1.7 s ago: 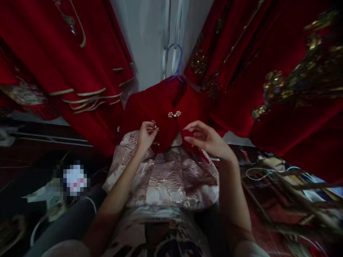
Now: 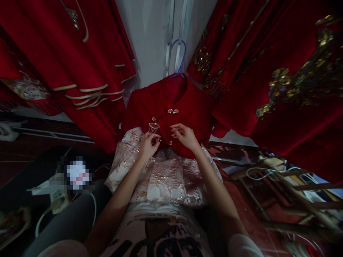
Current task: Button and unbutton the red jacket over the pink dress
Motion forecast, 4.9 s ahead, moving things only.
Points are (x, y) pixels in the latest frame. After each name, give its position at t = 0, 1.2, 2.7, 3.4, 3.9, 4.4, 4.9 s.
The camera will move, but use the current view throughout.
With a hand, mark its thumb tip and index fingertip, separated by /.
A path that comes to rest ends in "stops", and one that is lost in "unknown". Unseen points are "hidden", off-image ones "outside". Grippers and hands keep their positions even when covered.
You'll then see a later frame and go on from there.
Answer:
left hand: (157, 142)/(160, 138) (159, 144)/(160, 142) (156, 142)/(155, 137) (159, 145)/(160, 142) (161, 145)/(160, 144) (159, 138)/(157, 135) (156, 126)/(157, 124)
right hand: (174, 130)/(171, 129) (168, 145)/(168, 141) (165, 140)/(166, 136) (164, 144)/(165, 141) (163, 145)/(166, 143) (168, 149)/(172, 145) (176, 149)/(178, 145)

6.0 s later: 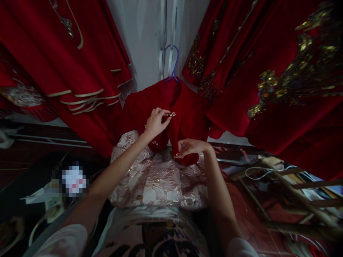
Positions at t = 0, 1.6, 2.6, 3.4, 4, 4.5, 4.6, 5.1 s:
red jacket with pearl clasps: (167, 117) (166, 99) (133, 129) (129, 131) stops
pink brocade dress: (161, 176) (162, 164) stops
left hand: (171, 118)/(170, 114) (146, 97)/(144, 96) (126, 107)/(126, 108) (165, 123)/(165, 125) (165, 128)/(166, 129) (168, 121)/(169, 123) (156, 112)/(157, 114) (124, 111)/(126, 116)
right hand: (181, 158)/(180, 152) (196, 96)/(202, 102) (213, 117)/(211, 117) (210, 112)/(210, 112) (220, 106)/(218, 105) (206, 93)/(204, 92) (205, 94)/(204, 93) (202, 96)/(202, 94)

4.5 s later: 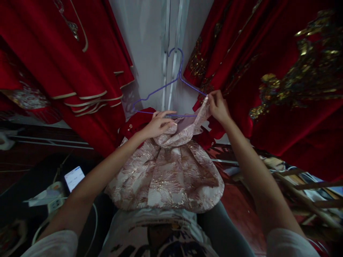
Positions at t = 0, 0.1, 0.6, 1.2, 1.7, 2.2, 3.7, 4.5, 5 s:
red jacket with pearl clasps: (136, 125) (136, 125) (136, 125) (136, 125) (136, 125) (136, 125) (153, 117) (155, 116) (159, 115)
left hand: (172, 123)/(173, 125) (160, 114)/(160, 116) (127, 113)/(129, 118) (126, 111)/(129, 115) (129, 104)/(132, 107) (130, 103)/(134, 103) (167, 87)/(165, 89) (158, 100)/(155, 99) (159, 98)/(158, 98)
right hand: (209, 95)/(207, 94) (209, 96)/(207, 95) (205, 98)/(205, 96) (206, 98)/(205, 96) (205, 98)/(205, 96) (204, 98)/(204, 96) (204, 100)/(203, 99) (186, 89)/(185, 96) (187, 87)/(186, 94)

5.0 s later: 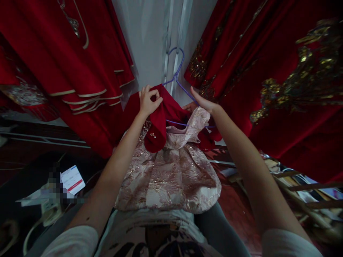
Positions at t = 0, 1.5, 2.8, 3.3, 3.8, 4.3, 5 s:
red jacket with pearl clasps: (160, 116) (169, 113) (169, 120) stops
left hand: (160, 98)/(159, 99) (165, 102)/(163, 104) (168, 111)/(168, 116) (177, 121)/(174, 119) (172, 121)/(171, 121) (173, 123)/(173, 121) (176, 124)/(177, 123)
right hand: (189, 89)/(187, 96) (209, 105)/(213, 109) (176, 118)/(179, 119) (178, 118)/(181, 117) (176, 121)/(176, 117) (177, 120)/(175, 115) (177, 120)/(174, 112)

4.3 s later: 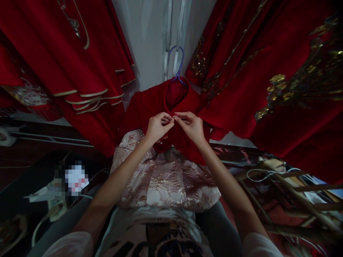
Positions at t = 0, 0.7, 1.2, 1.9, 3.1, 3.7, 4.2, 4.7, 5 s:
left hand: (173, 121)/(172, 120) (176, 122)/(176, 122) (173, 124)/(180, 121) (162, 128)/(157, 124) (160, 125)/(159, 125) (156, 125)/(158, 125) (160, 127)/(158, 125) (159, 128)/(159, 125) (157, 129)/(157, 125)
right hand: (177, 118)/(175, 114) (177, 119)/(174, 111) (186, 133)/(185, 114) (196, 130)/(192, 124) (173, 136)/(177, 133) (166, 132)/(167, 133) (164, 127)/(165, 129) (162, 125)/(165, 128) (160, 133)/(164, 129)

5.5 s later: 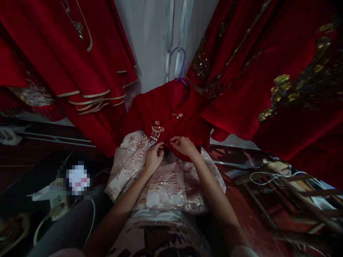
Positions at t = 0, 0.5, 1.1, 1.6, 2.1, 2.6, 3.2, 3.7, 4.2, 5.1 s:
left hand: (162, 151)/(164, 143) (164, 151)/(166, 142) (162, 146)/(161, 147) (163, 143)/(164, 143) (160, 144)/(160, 143) (162, 147)/(162, 144) (163, 148)/(161, 144) stops
right hand: (172, 143)/(170, 141) (168, 146)/(171, 141) (167, 146)/(167, 144) (171, 147)/(171, 145) (166, 146)/(165, 143) (166, 143)/(163, 142) (174, 139)/(172, 139) (167, 146)/(167, 144) stops

